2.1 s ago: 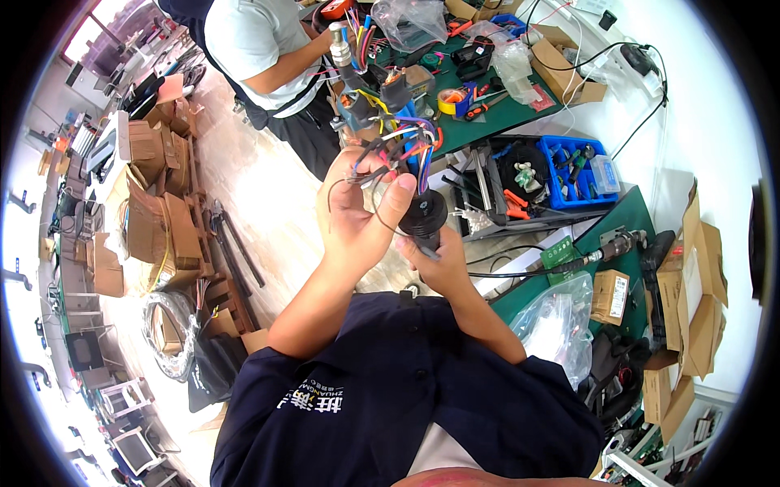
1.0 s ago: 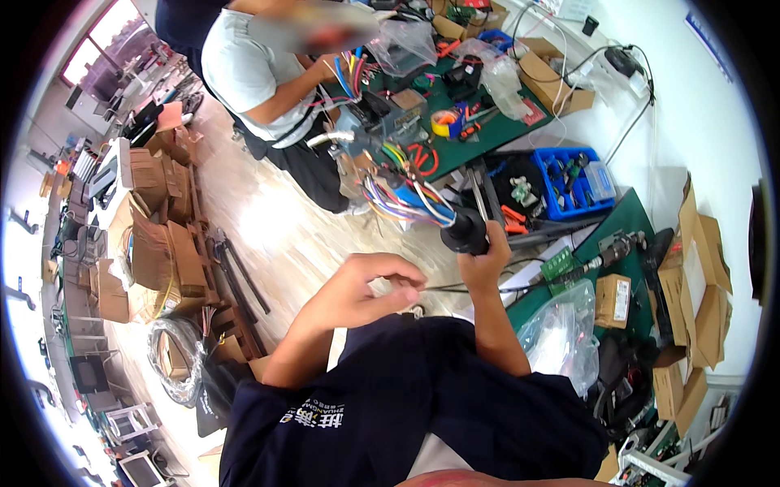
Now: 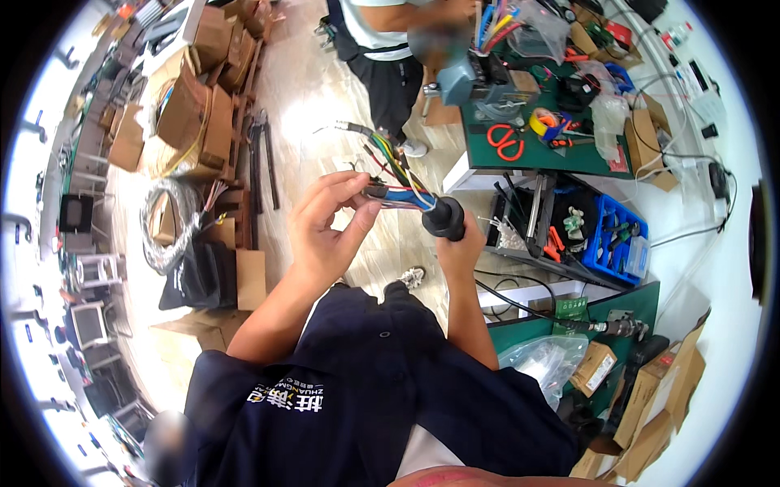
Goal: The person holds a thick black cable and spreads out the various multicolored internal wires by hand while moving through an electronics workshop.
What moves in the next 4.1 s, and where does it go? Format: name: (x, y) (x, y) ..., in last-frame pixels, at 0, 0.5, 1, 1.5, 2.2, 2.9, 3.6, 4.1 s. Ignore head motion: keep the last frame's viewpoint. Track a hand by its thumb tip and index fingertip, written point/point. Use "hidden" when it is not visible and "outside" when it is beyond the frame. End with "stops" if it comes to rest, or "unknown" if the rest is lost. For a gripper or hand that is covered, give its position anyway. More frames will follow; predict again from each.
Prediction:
thick black cable with multicolored wires: (433, 211) (248, 217) (132, 275) (130, 348) (209, 477) outside outside outside
left hand: (371, 208)/(366, 179) (171, 276)/(148, 259) (203, 338)/(201, 333) (301, 395)/(305, 396) (306, 451)/(308, 445) outside outside outside
right hand: (442, 224)/(450, 219) (262, 237)/(268, 228) (151, 298)/(152, 294) (141, 350)/(146, 349) (218, 474)/(220, 470) outside outside outside

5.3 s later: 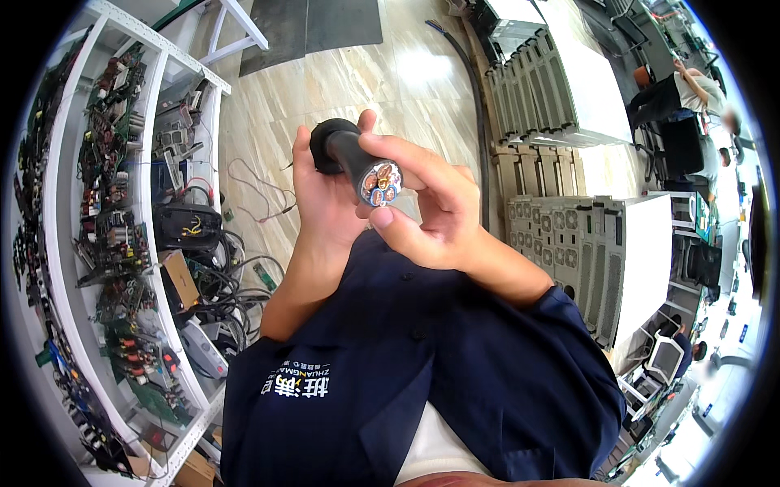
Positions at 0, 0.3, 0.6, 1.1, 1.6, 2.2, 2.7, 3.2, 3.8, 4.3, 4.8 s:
thick black cable with multicolored wires: (340, 146) (299, 90) (287, 71) (267, 57) (258, 64) (258, 70) (231, 83) (264, 88) (307, 96) (313, 88) (319, 93)
left hand: (300, 130)/(357, 118) (274, 92)/(317, 77) (264, 79)/(312, 59) (238, 63)/(296, 40) (229, 71)/(286, 49) (230, 75)/(284, 55) (216, 82)/(246, 68) (280, 76)/(272, 71) (330, 123)/(322, 69) (309, 115)/(332, 65) (309, 101)/(343, 77)
right hand: (374, 210)/(371, 132) (314, 128)/(312, 64) (307, 104)/(299, 51) (302, 96)/(289, 53) (293, 101)/(279, 57) (290, 104)/(283, 62) (331, 113)/(338, 83) (347, 138)/(356, 103) (332, 149)/(330, 130) (335, 138)/(341, 120) (338, 142)/(346, 125)

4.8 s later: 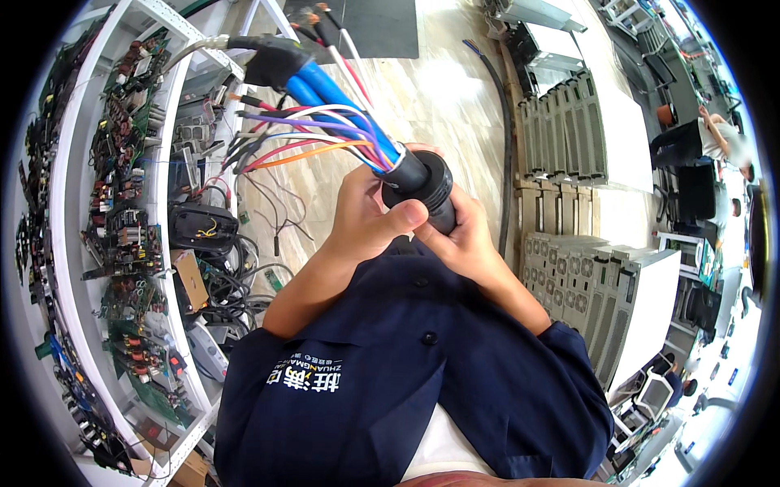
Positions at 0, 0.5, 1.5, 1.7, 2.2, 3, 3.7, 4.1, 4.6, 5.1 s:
thick black cable with multicolored wires: (403, 170) (406, 185) (350, 176) (343, 161) (347, 142) (353, 166) (394, 164) (412, 212) (357, 143) (401, 140)
left hand: (421, 218)/(431, 155) (433, 233)/(427, 155) (367, 216)/(401, 149) (343, 180)/(389, 141) (306, 135)/(385, 132) (348, 240)/(425, 171) (411, 254)/(466, 208) (445, 277)/(467, 210) (431, 201)/(427, 159) (433, 202)/(425, 146)
right hand: (412, 220)/(421, 203) (415, 223)/(422, 200) (397, 233)/(399, 194) (393, 235)/(393, 192) (383, 253)/(370, 189) (395, 290)/(397, 264) (428, 283)/(420, 271) (416, 280)/(384, 233) (391, 220)/(388, 187) (410, 227)/(410, 209)

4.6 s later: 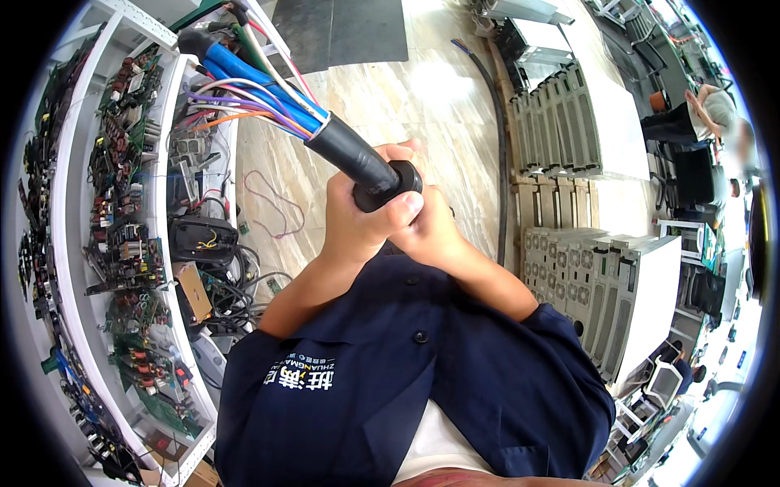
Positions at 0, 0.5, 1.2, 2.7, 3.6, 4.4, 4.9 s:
thick black cable with multicolored wires: (341, 146) (384, 140) (437, 154) (419, 180) (419, 184) (425, 194) (409, 194)
left hand: (414, 198)/(410, 158) (416, 199)/(408, 145) (274, 164)/(254, 140) (281, 191)/(275, 156) (265, 210)/(257, 186) (273, 169)/(270, 144) (281, 192)/(248, 171)
right hand: (379, 220)/(376, 188) (399, 226)/(398, 208) (433, 224)/(433, 203) (436, 243)/(434, 211) (438, 245)/(431, 209) (440, 249)/(433, 210) (435, 235)/(431, 214)

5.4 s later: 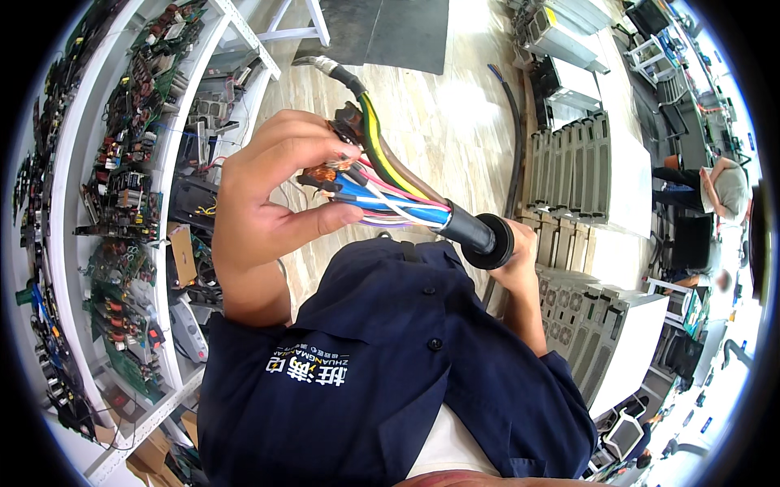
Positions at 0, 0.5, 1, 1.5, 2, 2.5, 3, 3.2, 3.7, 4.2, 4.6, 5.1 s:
thick black cable with multicolored wires: (453, 222) (456, 213) (460, 201) (469, 214) (472, 223) (477, 215) (481, 212) (484, 214) (467, 199) (450, 177) (430, 193) (353, 309)
left hand: (361, 214)/(348, 147) (364, 201)/(332, 167) (376, 184)/(351, 156) (356, 184)/(352, 125) (378, 137)/(393, 115) (387, 157)/(399, 126) (391, 173)/(404, 138) (395, 177)/(405, 140) (377, 146)/(388, 124) (361, 168)/(356, 144) (348, 252)/(330, 224) (299, 400)/(274, 398)
right hand: (474, 247)/(478, 225) (481, 237)/(492, 219) (483, 229)/(489, 210) (479, 239)/(483, 219) (475, 247)/(481, 227) (465, 254)/(471, 225) (461, 264)/(455, 226) (461, 260)/(452, 222) (460, 242)/(458, 214) (467, 222)/(454, 200) (468, 225)/(436, 217) (423, 285)/(404, 285)

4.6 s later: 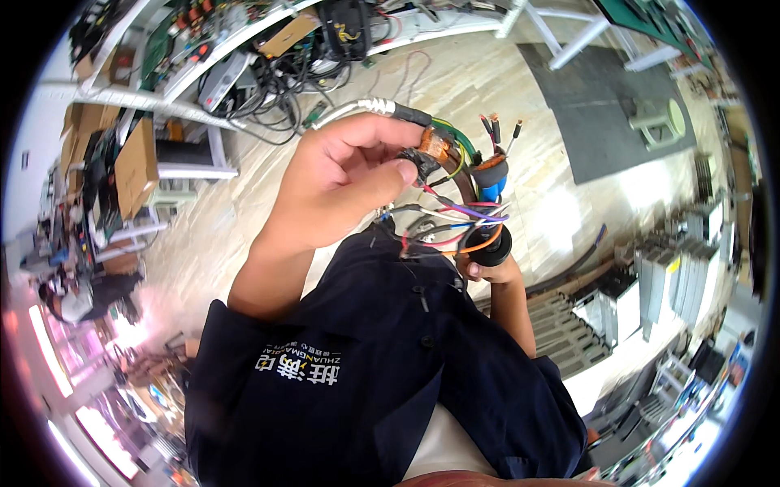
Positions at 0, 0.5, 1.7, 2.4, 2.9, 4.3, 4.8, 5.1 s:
thick black cable with multicolored wires: (486, 222) (344, 204) (160, 264) (142, 197) (138, 164) (129, 230) (130, 257) (118, 260)
left hand: (405, 170)/(424, 140) (228, 202)/(218, 176) (120, 303)/(117, 297) (105, 239)/(103, 233) (93, 202)/(94, 195) (126, 276)/(125, 276) (132, 298)/(132, 296) (119, 299)/(118, 304)
right hand: (469, 271)/(460, 238) (396, 257)/(385, 240) (214, 250)/(204, 233) (185, 188)/(180, 179) (180, 153)/(178, 147) (137, 195)/(130, 198) (134, 224)/(128, 227) (123, 237)/(121, 236)

